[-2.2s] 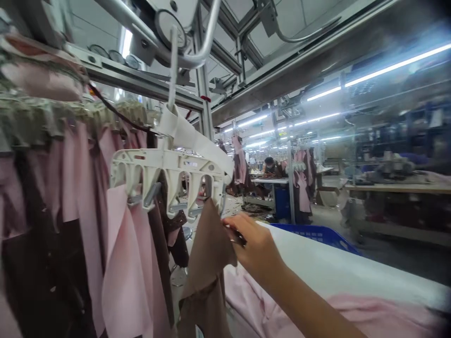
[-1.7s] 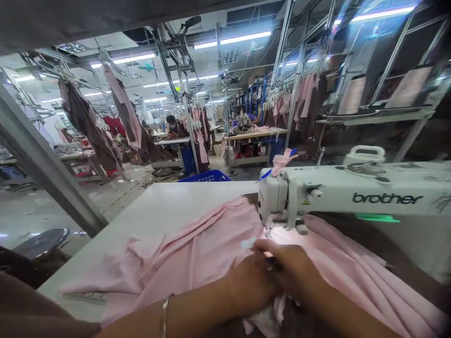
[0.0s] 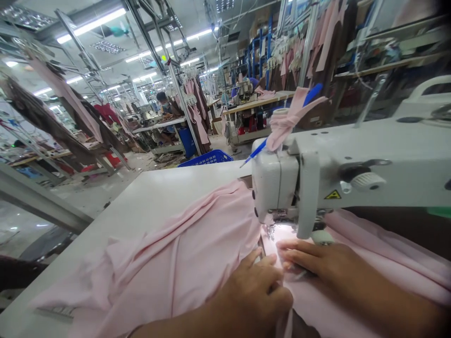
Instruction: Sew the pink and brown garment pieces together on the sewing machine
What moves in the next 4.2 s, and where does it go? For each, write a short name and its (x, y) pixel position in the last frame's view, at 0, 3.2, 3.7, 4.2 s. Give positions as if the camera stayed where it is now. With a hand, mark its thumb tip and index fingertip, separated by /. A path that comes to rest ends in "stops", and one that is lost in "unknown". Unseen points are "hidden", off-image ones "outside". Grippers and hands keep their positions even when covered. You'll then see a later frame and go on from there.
pink and brown garment: (225, 263) (235, 253) (234, 247) (227, 238)
left hand: (282, 291)/(278, 300) (283, 267)/(274, 274) (280, 281)/(272, 284) (271, 251)/(269, 258)

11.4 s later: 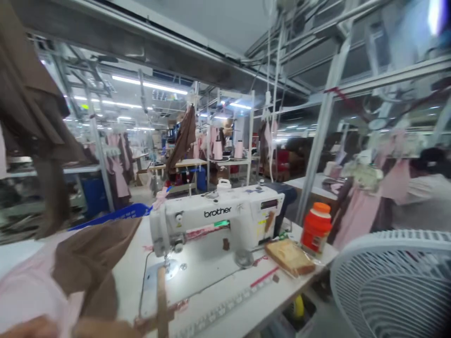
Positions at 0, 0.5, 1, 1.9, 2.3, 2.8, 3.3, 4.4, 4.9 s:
pink and brown garment: hidden hidden hidden outside (58, 335) (71, 326) (93, 291) (94, 300) (86, 299)

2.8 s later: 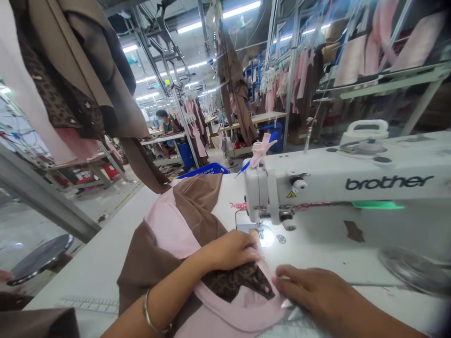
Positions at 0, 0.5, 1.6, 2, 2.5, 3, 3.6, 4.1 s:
pink and brown garment: (190, 252) (199, 229) (200, 234) (195, 232) (187, 244) (182, 259) (179, 263) (187, 272)
left hand: (262, 259)/(258, 259) (254, 226)/(260, 226) (247, 219)/(253, 221) (250, 222)/(253, 221) (259, 253)/(252, 251) (235, 317)/(214, 317) (237, 330)/(216, 334) (184, 247)/(199, 242)
right hand: (299, 287)/(274, 287) (288, 265)/(263, 255) (290, 259)/(259, 247) (289, 254)/(257, 244) (274, 266)/(265, 255) (255, 279)/(247, 308) (243, 282)/(233, 282) (192, 310)/(208, 329)

